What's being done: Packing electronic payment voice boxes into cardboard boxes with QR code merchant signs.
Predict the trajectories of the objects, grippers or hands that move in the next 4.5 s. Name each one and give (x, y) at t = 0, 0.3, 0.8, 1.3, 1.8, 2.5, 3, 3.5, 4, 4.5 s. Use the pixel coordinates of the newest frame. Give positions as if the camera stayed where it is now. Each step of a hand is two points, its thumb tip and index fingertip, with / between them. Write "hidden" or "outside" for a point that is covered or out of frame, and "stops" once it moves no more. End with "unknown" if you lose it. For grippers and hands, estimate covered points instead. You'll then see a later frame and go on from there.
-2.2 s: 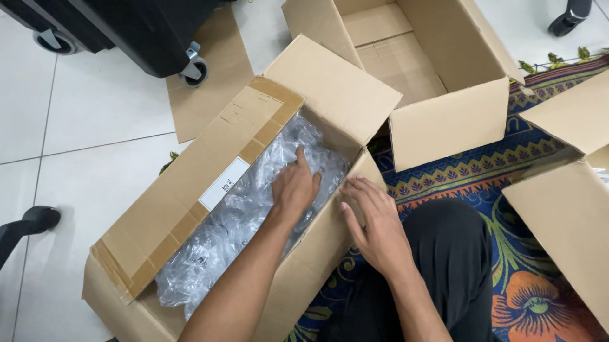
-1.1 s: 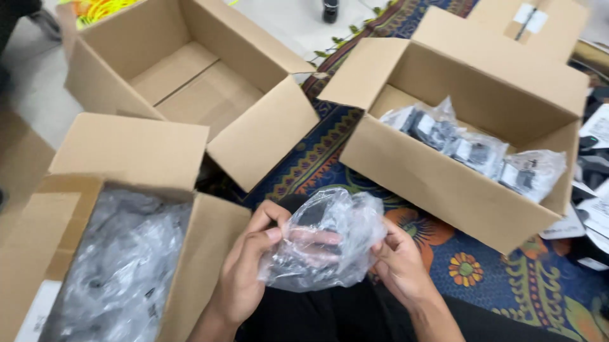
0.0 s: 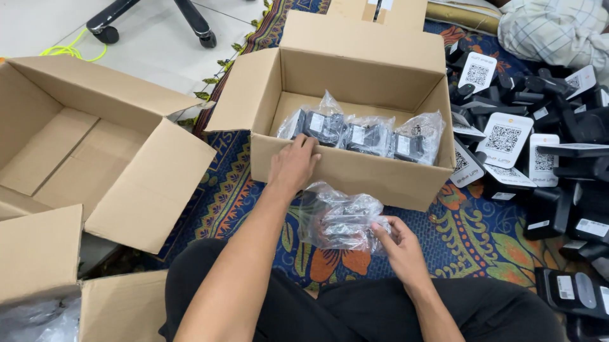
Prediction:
clear plastic bag: (341, 219) (340, 221) (342, 225) (345, 222) (338, 229) (350, 213) (343, 245) (331, 237) (326, 227) (298, 228)
open cardboard box of bagged voice boxes: (350, 128) (352, 128) (348, 148) (349, 144) (345, 148) stops
left hand: (319, 157)/(315, 144) (318, 159)/(317, 153) (305, 175)/(304, 167) (311, 176)/(311, 168) (303, 213)/(296, 205) (297, 188)/(303, 177) (339, 243)/(350, 234) (319, 213)/(319, 204) (306, 208)/(304, 186) (406, 258)/(404, 233)
right hand: (376, 227)/(372, 223) (374, 228)/(371, 226) (374, 229)/(371, 224) (378, 222)/(377, 219) (373, 230)/(372, 225) (406, 220)/(414, 210) (353, 243)/(371, 204) (372, 241)/(376, 245) (387, 242)/(396, 226) (439, 269)/(450, 239)

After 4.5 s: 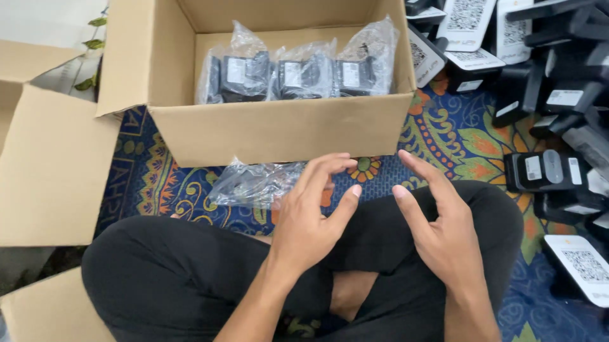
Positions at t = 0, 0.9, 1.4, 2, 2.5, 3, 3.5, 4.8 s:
clear plastic bag: (255, 184) (255, 184) (255, 184) (255, 184) (255, 184) (264, 184) (274, 183) (305, 217)
black payment voice box with white QR sign: (579, 269) (579, 269) (571, 250) (600, 280) (430, 252) (304, 191) (330, 158) (384, 195)
left hand: (355, 189)/(351, 162) (606, 272)/outside (574, 277)/(568, 243) (582, 301)/outside (388, 237)/(381, 210) (279, 169)/(283, 151) (228, 179)/(214, 169) (291, 205)/(301, 181)
right hand: (396, 191)/(405, 156) (590, 277)/outside (547, 262)/outside (591, 319)/outside (439, 316)/(494, 239) (327, 208)/(322, 169) (337, 171)/(336, 156) (403, 190)/(375, 178)

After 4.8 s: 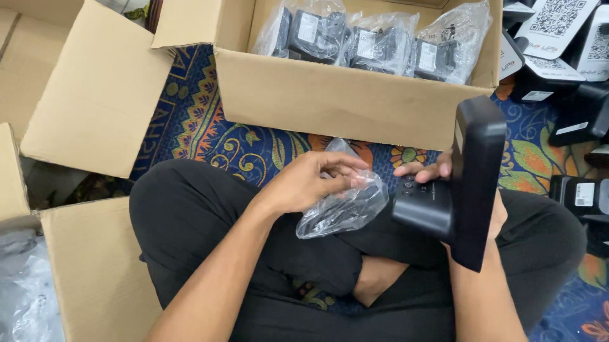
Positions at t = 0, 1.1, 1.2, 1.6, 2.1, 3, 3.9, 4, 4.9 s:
clear plastic bag: (343, 199) (315, 192) (313, 192) (300, 186) (274, 158) (269, 135) (283, 109) (291, 108) (353, 99)
black payment voice box with white QR sign: (457, 190) (391, 208) (384, 206) (364, 202) (353, 207) (342, 188) (355, 180) (355, 170) (366, 152)
left hand: (351, 183)/(364, 161) (346, 153)/(359, 160) (344, 150)/(357, 158) (339, 152)/(351, 159) (346, 163)/(343, 158) (341, 149)/(351, 136) (340, 177)/(357, 161) (343, 174)/(358, 155) (346, 182)/(340, 175)
right hand: (483, 188)/(454, 171) (418, 201)/(408, 194) (407, 207)/(402, 192) (386, 206)/(379, 189) (375, 210)/(363, 191) (353, 197)/(375, 136) (362, 178)/(361, 150) (370, 170)/(370, 147) (399, 161)/(399, 150)

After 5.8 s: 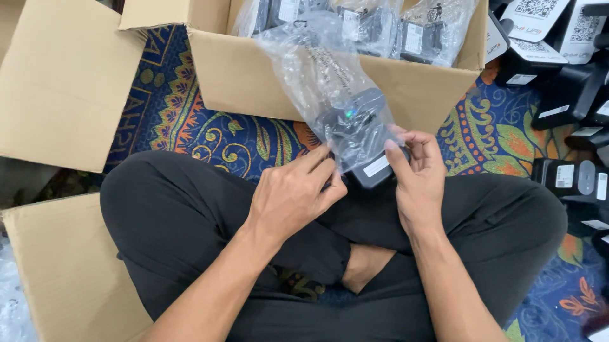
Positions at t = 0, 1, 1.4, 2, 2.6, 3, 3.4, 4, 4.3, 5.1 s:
clear plastic bag: (328, 95) (344, 175) (354, 174) (352, 161) (352, 147) (343, 151) (342, 159) (351, 138) (349, 136) (303, 117)
black payment voice box with white QR sign: (360, 139) (348, 177) (352, 174) (345, 165) (343, 162) (340, 162) (336, 163) (353, 138) (353, 134) (315, 119)
left hand: (340, 176)/(330, 168) (340, 204)/(323, 215) (319, 172)/(317, 199) (305, 169)/(289, 143) (317, 144)/(321, 146) (300, 140)/(297, 130) (332, 160)/(326, 137) (284, 127)/(244, 94) (272, 131)/(303, 128) (327, 170)/(316, 152)
right hand: (386, 148)/(401, 135) (376, 166)/(386, 173) (397, 156)/(413, 165) (415, 138)/(433, 116) (407, 143)/(398, 136) (372, 134)/(369, 145) (369, 138)/(385, 123) (371, 140)/(370, 129) (393, 139)/(366, 132) (347, 167)/(331, 155)

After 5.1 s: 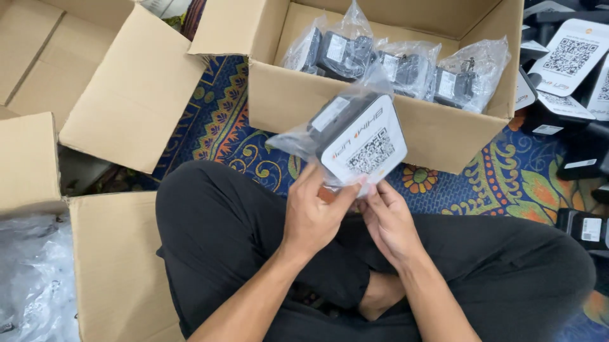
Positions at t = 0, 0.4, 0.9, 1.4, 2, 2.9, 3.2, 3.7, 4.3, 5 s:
clear plastic bag: (343, 135) (276, 8) outside (293, 21) (288, 29) stops
black payment voice box with white QR sign: (354, 138) (286, 8) outside (293, 22) (288, 31) stops
left hand: (360, 184)/(350, 167) (291, 47)/(275, 38) (293, 46)/(279, 27) (300, 53)/(276, 46) (295, 45)/(288, 35) (293, 51)/(283, 52) (303, 60)/(293, 38) (361, 21)/(363, 4) (367, 35)/(347, 46) (401, 49)/(387, 58)
right hand: (374, 185)/(359, 172) (370, 174)/(356, 168) outside (297, 7)/outside (307, 26)/(306, 11) outside (407, 78)/(419, 48) (399, 102)/(412, 76) (401, 101)/(415, 72) (402, 99)/(416, 71)

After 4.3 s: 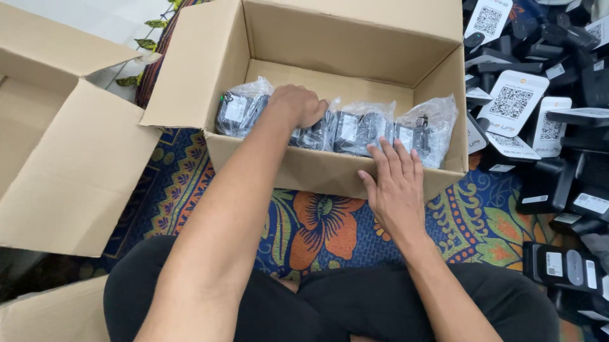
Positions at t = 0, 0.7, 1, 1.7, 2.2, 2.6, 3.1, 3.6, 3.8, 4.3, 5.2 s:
clear plastic bag: (243, 109) (243, 109) (243, 109) (243, 109) (254, 119) (256, 118) (247, 110) stops
black payment voice box with white QR sign: (243, 112) (243, 112) (243, 112) (243, 112) (254, 122) (256, 121) (247, 113) stops
left hand: (326, 100)/(309, 107) (360, 115)/(348, 120) (368, 103)/(364, 102) (374, 104)/(376, 97) (291, 97)/(274, 96) (285, 84)/(271, 66) (279, 166)/(276, 120) (298, 204)/(266, 150) (297, 230)/(260, 190) (317, 247)/(289, 202) (606, 325)/(603, 271)
right hand: (362, 173)/(373, 145) (363, 172)/(374, 145) (363, 172)/(374, 146) (385, 150)/(394, 129) (378, 124)/(387, 126) (390, 117)/(394, 112) (371, 183)/(379, 144) (343, 224)/(356, 180) (332, 231)/(340, 192) (355, 248)/(363, 211) outside

